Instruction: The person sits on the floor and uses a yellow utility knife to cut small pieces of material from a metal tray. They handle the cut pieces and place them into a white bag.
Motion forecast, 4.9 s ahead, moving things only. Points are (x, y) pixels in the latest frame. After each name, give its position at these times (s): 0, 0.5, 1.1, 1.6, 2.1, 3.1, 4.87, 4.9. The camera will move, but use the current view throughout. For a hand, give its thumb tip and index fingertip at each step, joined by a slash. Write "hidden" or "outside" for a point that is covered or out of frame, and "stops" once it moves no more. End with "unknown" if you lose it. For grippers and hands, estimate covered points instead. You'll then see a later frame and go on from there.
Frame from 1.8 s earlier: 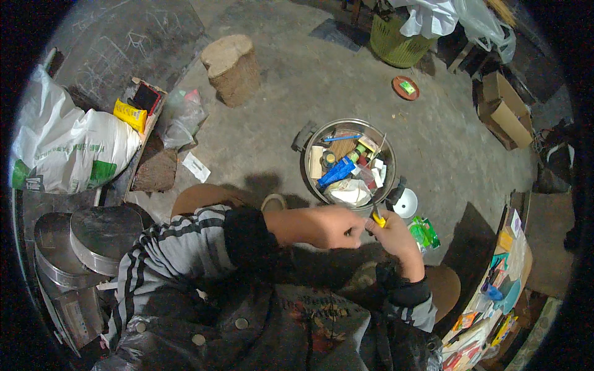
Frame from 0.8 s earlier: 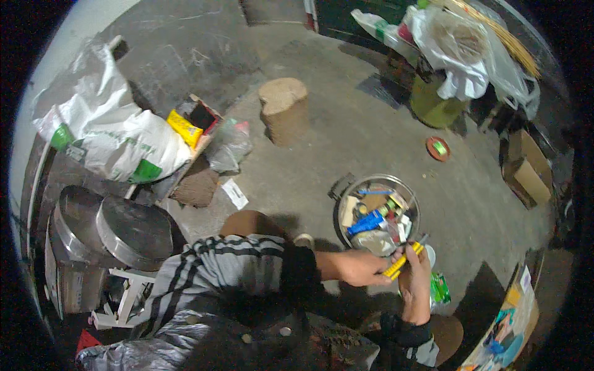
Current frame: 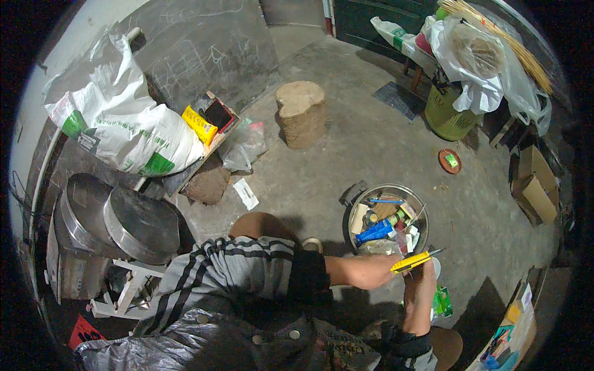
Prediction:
yellow utility knife: (412, 262) (412, 258) (407, 257) (419, 259) (522, 304) outside stops
left hand: (394, 276)/(394, 266) (395, 272)/(393, 263) (391, 272)/(389, 261) (381, 272)/(391, 259) (386, 266)/(398, 256) (411, 237)/(417, 227) (398, 235)/(400, 231) (398, 235)/(399, 232)
right hand: (432, 259)/(420, 253) (422, 256)/(416, 253) (398, 261)/(394, 255) (422, 255)/(419, 248) (512, 300)/(508, 294) outside (398, 258)/(403, 253) (399, 257)/(404, 252)

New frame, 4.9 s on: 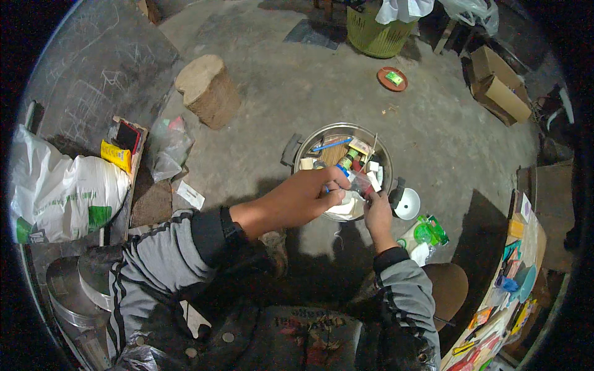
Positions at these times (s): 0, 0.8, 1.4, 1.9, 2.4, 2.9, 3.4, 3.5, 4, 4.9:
small white bag of grain: (345, 207) (345, 207) (345, 207) (345, 207) (345, 207) (341, 203) (359, 192) (361, 194) (354, 201) (354, 196)
left hand: (341, 196)/(343, 189) (340, 196)/(343, 181) (341, 195)/(345, 178) (342, 195)/(345, 178) (342, 192)/(344, 177) (337, 185)/(339, 171) (340, 179)/(337, 168) (345, 182)/(342, 169) (340, 188)/(339, 175) (338, 167)/(334, 161)
right hand: (366, 203)/(370, 196) (369, 199)/(369, 192) (367, 198)/(367, 191) (364, 206)/(373, 194) (358, 204)/(361, 202) (359, 193)/(359, 186) (388, 183)/(382, 179) (391, 185)/(383, 181) (385, 193)/(376, 185) (404, 189)/(393, 181)

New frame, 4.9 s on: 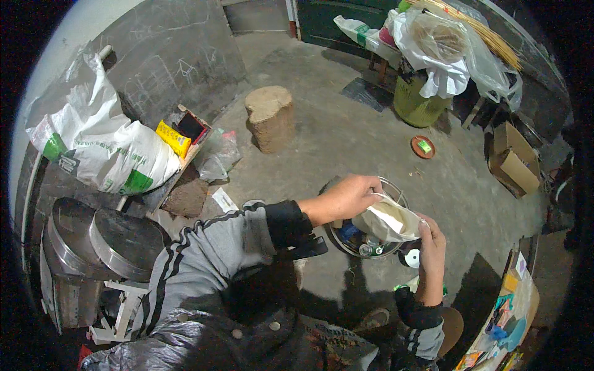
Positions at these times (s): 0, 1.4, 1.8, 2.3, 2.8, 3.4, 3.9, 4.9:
small white bag of grain: (388, 221) (425, 207) (421, 202) (394, 215) (380, 223) (385, 222) (410, 215) (457, 208)
left hand: (381, 198)/(378, 194) (400, 182)/(397, 184) (397, 187)/(390, 187) (395, 199)/(395, 180) (388, 188)/(381, 183) (392, 183)/(388, 178) (384, 177)/(381, 152) (376, 206)/(376, 191)
right hand: (422, 226)/(414, 220) (434, 225)/(400, 199) (447, 228)/(421, 201) (432, 225)/(403, 205) (419, 223)/(393, 209) (419, 223)/(394, 207) (431, 221)/(413, 202) (444, 247)/(435, 232)

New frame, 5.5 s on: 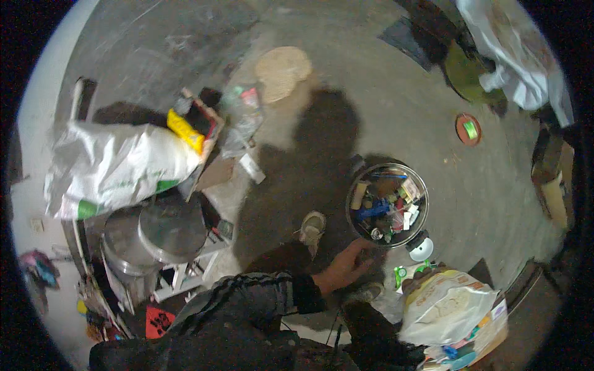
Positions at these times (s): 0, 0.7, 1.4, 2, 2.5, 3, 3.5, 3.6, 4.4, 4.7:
small white bag of grain: (447, 308) (531, 293) (49, 128) (57, 150) (72, 158) (106, 155) (88, 166) (87, 168) (71, 174) (76, 168)
large white sack with green print: (116, 167) (116, 167) (116, 167) (108, 173) (98, 180) (98, 168) (89, 173) stops
left hand: (369, 260)/(371, 244) (119, 316)/(119, 298) (63, 238)/(66, 231) (66, 200)/(63, 190) (60, 201)/(61, 200) (64, 194)/(65, 194) (63, 200)/(63, 199) (64, 202)/(64, 200) (66, 182)/(66, 183) (75, 179)/(75, 179)
right hand: (438, 297)/(433, 278) (520, 312)/(484, 279) (34, 112)/(51, 122) (47, 124)/(60, 134) (60, 141)/(75, 124) (96, 149)/(102, 127) (84, 163)/(82, 148) (82, 165)/(81, 150) (81, 176)/(76, 169) (82, 175)/(77, 166)

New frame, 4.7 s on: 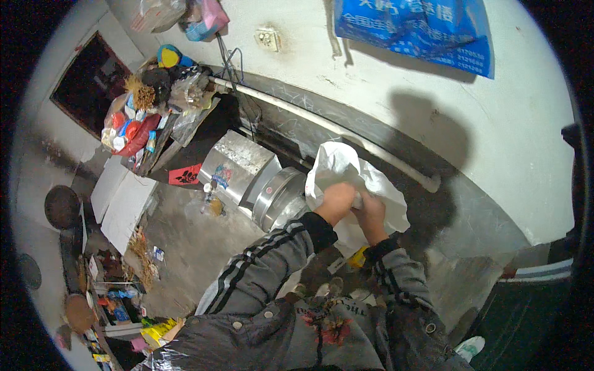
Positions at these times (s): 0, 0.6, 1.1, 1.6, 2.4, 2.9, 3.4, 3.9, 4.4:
small white bag of grain: (357, 199) (354, 208) (348, 214) (350, 212) (356, 213) (366, 211) (369, 215) (375, 210) (364, 208)
left hand: (347, 203)/(347, 196) (348, 191)/(345, 188) (344, 196)/(340, 193) (332, 188)/(329, 184) (338, 199)/(344, 187) (340, 197)/(345, 188) (351, 197)/(355, 190) (350, 201)/(353, 189) (311, 234)/(309, 216)
right hand: (349, 208)/(359, 196) (358, 216)/(368, 202) (361, 212)/(359, 211) (371, 203)/(373, 202) (376, 207)/(382, 205) (386, 207)/(391, 204) (391, 200)/(395, 200) (398, 203)/(402, 204) (417, 192)/(420, 190)

